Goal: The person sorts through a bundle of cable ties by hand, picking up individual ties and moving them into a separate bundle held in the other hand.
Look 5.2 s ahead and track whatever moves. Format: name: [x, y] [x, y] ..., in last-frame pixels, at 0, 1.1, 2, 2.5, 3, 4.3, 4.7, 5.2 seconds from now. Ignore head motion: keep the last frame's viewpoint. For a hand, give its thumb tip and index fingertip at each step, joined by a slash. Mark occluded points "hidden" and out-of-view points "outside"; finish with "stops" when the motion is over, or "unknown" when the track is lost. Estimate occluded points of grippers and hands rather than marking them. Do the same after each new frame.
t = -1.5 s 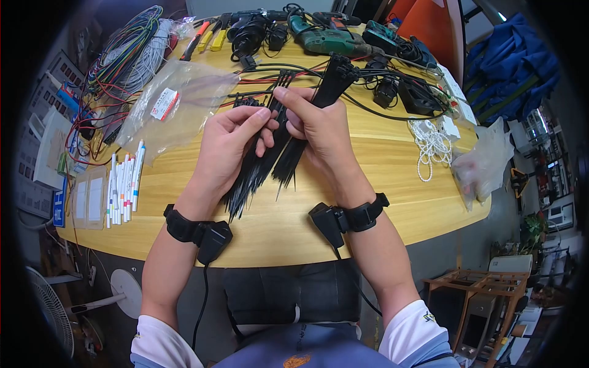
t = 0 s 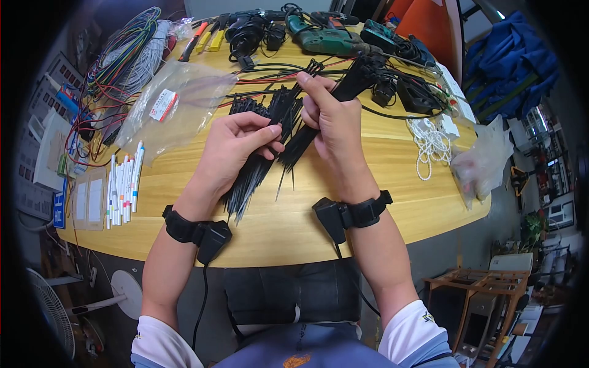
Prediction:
thick bundle of black cable ties: [329, 109] [333, 106] [313, 113] [314, 112] [334, 110] [339, 114] [322, 122] [334, 117]
small bunch of black cable ties: [283, 112] [291, 109] [292, 111] [297, 121] hidden hidden hidden hidden
small bunch of black cable ties: hidden hidden hidden hidden hidden [233, 109] [269, 99] [269, 118]
left hand: [277, 128]/[279, 128] [280, 130]/[282, 136] [278, 127]/[283, 133] [288, 140]/[292, 146] [254, 101]/[274, 126] [237, 107]/[227, 124] [272, 100]/[278, 111] [273, 122]/[279, 134]
right hand: [303, 78]/[310, 89] [312, 74]/[317, 80] [294, 79]/[292, 97] [304, 73]/[302, 104] [370, 69]/[352, 92] [347, 68]/[347, 91] [304, 77]/[313, 92] [322, 72]/[332, 84]

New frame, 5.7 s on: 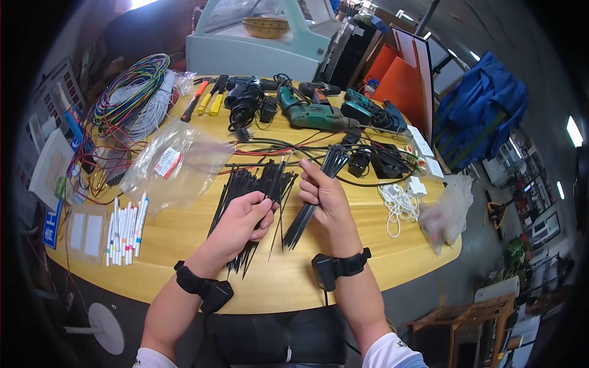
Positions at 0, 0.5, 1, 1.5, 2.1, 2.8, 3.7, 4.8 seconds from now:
thick bundle of black cable ties: [316, 193] [313, 192] [312, 193] [304, 196] [298, 200] [299, 199] [304, 197] [311, 194]
left hand: [271, 200]/[277, 209] [273, 202]/[281, 211] [272, 201]/[280, 210] [268, 198]/[275, 204] [264, 194]/[270, 200] [264, 193]/[270, 199] [268, 196]/[275, 199] [269, 198]/[279, 199]
right hand: [305, 162]/[314, 172] [296, 167]/[303, 174] [304, 160]/[303, 165] [288, 169]/[289, 175] [276, 182]/[277, 184] [275, 183]/[278, 187] [281, 179]/[284, 182] [293, 170]/[300, 178]

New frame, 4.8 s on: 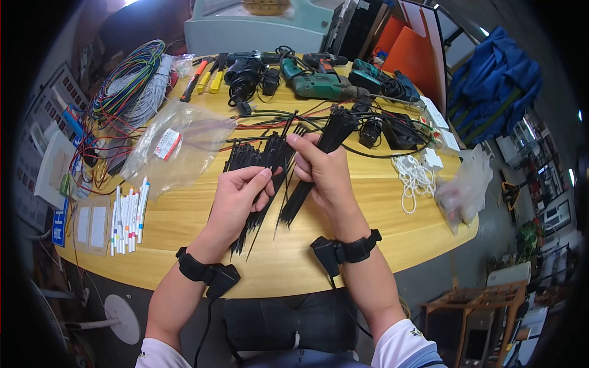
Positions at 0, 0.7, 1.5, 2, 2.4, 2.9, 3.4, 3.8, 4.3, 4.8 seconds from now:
thick bundle of black cable ties: [315, 164] [318, 163] [319, 161] [313, 163] [314, 164] [314, 163] [302, 170] [299, 174] [313, 166] [296, 175]
small bunch of black cable ties: [276, 164] [279, 166] [280, 168] [276, 165] [276, 166] [276, 171] [262, 185] [260, 184] [279, 171] [281, 175]
left hand: [268, 171]/[280, 171] [272, 175]/[282, 174] [272, 175]/[283, 177] [268, 170]/[282, 172] [269, 171]/[282, 173] [269, 172]/[285, 177] [254, 159]/[274, 174] [255, 158]/[279, 183] [271, 173]/[290, 191] [274, 176]/[286, 198]
right hand: [293, 138]/[302, 147] [298, 132]/[306, 142] [300, 133]/[304, 142] [293, 139]/[296, 146] [292, 137]/[298, 147] [293, 137]/[303, 153] [270, 158]/[277, 165] [268, 161]/[273, 175] [301, 130]/[299, 140] [281, 139]/[273, 164]

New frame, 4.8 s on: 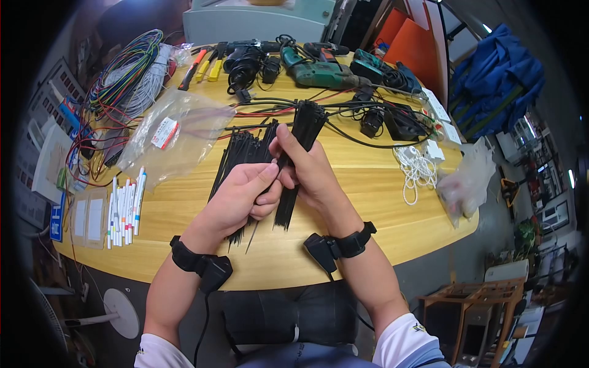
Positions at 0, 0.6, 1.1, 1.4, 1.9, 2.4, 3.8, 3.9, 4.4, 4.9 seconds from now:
thick bundle of black cable ties: [297, 162] [320, 155] stops
small bunch of black cable ties: hidden hidden hidden hidden [238, 151] [274, 137] [285, 156] stops
left hand: [274, 163]/[287, 186] [279, 165]/[291, 178] [272, 172]/[252, 172] [264, 165]/[250, 164] [248, 148]/[238, 151] [274, 138]/[279, 150] [278, 159]/[290, 166] stops
right hand: [282, 124]/[274, 150] [344, 109]/[324, 128] [340, 111]/[337, 135] [334, 113]/[332, 135] [335, 114]/[334, 134] [324, 115]/[323, 128] [330, 111]/[315, 112] [331, 112]/[317, 112] [331, 112]/[324, 113] [321, 115]/[322, 121]

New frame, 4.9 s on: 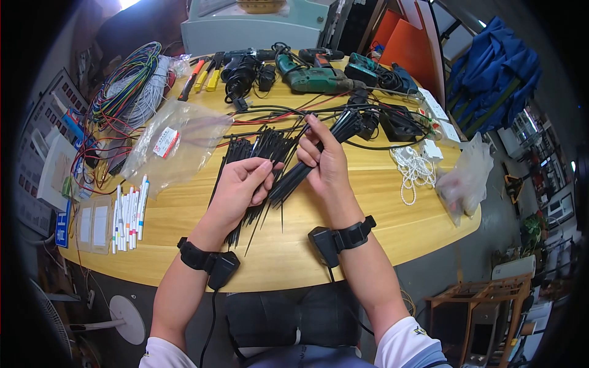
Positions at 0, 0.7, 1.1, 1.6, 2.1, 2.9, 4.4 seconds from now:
right hand: [312, 119]/[313, 126] [306, 122]/[308, 126] [310, 120]/[309, 127] [301, 124]/[302, 131] [294, 126]/[297, 133] stops

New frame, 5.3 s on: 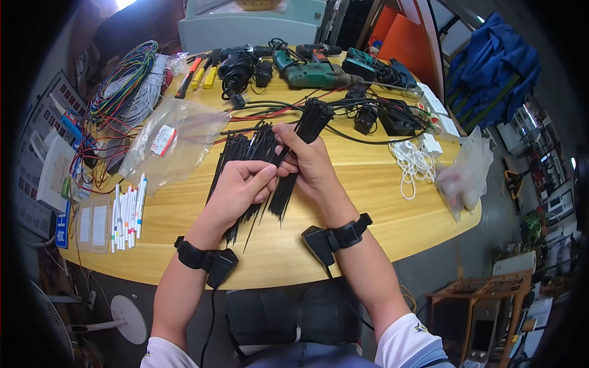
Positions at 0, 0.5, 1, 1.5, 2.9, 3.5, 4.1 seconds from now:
thick bundle of black cable ties: [298, 155] [300, 155] [301, 160] [317, 154] [303, 157] stops
left hand: [275, 167]/[285, 174] [278, 171]/[290, 177] [282, 173]/[288, 191] [257, 171]/[243, 165] [263, 167]/[262, 167] [261, 161]/[264, 161] [261, 158]/[263, 159]
right hand: [283, 124]/[277, 135] [300, 114]/[301, 143] [309, 111]/[309, 145] [339, 111]/[331, 135] [290, 124]/[295, 130] [286, 126]/[290, 132] [285, 127]/[285, 132]

